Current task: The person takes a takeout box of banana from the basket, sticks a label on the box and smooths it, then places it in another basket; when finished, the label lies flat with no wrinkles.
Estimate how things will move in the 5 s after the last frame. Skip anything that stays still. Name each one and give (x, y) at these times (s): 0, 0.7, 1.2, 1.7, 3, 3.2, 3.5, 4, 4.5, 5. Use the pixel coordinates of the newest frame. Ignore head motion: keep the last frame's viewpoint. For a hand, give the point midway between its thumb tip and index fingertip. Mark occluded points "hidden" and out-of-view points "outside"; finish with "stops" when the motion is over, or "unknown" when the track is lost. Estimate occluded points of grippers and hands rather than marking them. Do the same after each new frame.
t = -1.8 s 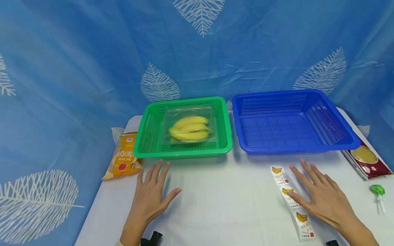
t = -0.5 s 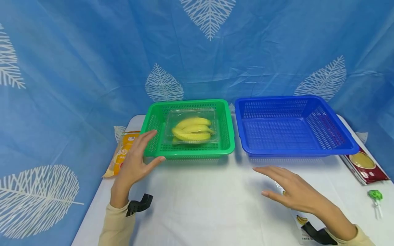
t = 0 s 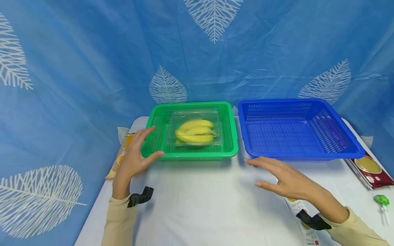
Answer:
clear plastic box of bananas: (195, 129) (195, 129) (195, 129) (195, 129) (191, 132) (192, 131) (192, 132) (193, 126) (198, 123) (204, 125)
left hand: (160, 140) (154, 144) (151, 146) (151, 144) stops
right hand: (252, 173) (226, 127) (210, 115) (208, 117) (205, 116) (206, 116) (206, 115) (209, 110) (215, 104) (224, 103)

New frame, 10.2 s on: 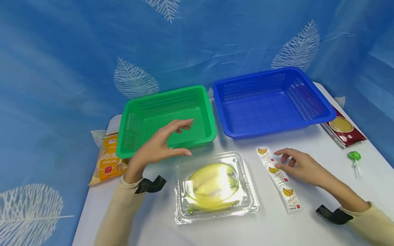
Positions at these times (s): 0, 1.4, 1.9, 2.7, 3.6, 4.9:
white banana label sticker: (265, 156) (267, 164) (267, 163) (267, 165) (262, 165) (263, 163)
left hand: (193, 138) (274, 167) (276, 168) (273, 169) (269, 169) (266, 167)
right hand: (276, 161) (275, 174) (275, 172) (277, 174) stops

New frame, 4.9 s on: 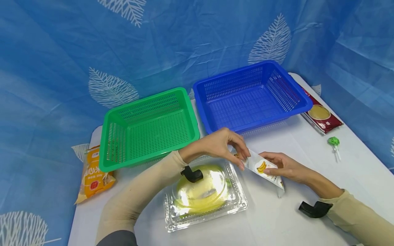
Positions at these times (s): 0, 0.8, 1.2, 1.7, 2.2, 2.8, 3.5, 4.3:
strip of banana labels on backing paper: (264, 170) (254, 166) (249, 163) (244, 163) (250, 171) (246, 170) (252, 170) (252, 170)
white banana label sticker: (245, 160) (199, 155) (179, 166) (181, 168) (190, 180) (197, 186) (201, 187) (201, 191)
left hand: (248, 164) (189, 158) (168, 170) (174, 172) (188, 182) (195, 192) (198, 190) (200, 191)
right hand: (262, 166) (265, 158) (262, 155) (265, 160) (263, 169) (258, 167) (257, 169) (257, 170)

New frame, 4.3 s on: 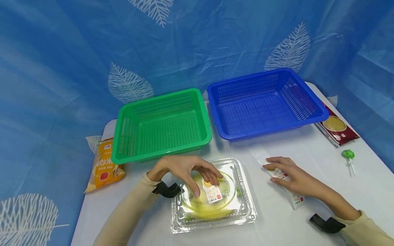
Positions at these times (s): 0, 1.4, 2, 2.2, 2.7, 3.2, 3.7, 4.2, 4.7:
clear plastic box of bananas: (212, 194) (212, 194) (211, 194) (212, 195) (221, 190) (235, 170) (249, 140) (254, 112) (261, 93)
white banana label sticker: (212, 191) (211, 190) (212, 190) (213, 191) (218, 188) (230, 170) (247, 138) (251, 108) (261, 86)
left hand: (212, 191) (178, 180) (186, 183) (186, 184) (189, 180) (195, 163) (211, 132) (220, 104) (236, 83)
right hand: (268, 175) (293, 122) (299, 117) (307, 116) (319, 114) stops

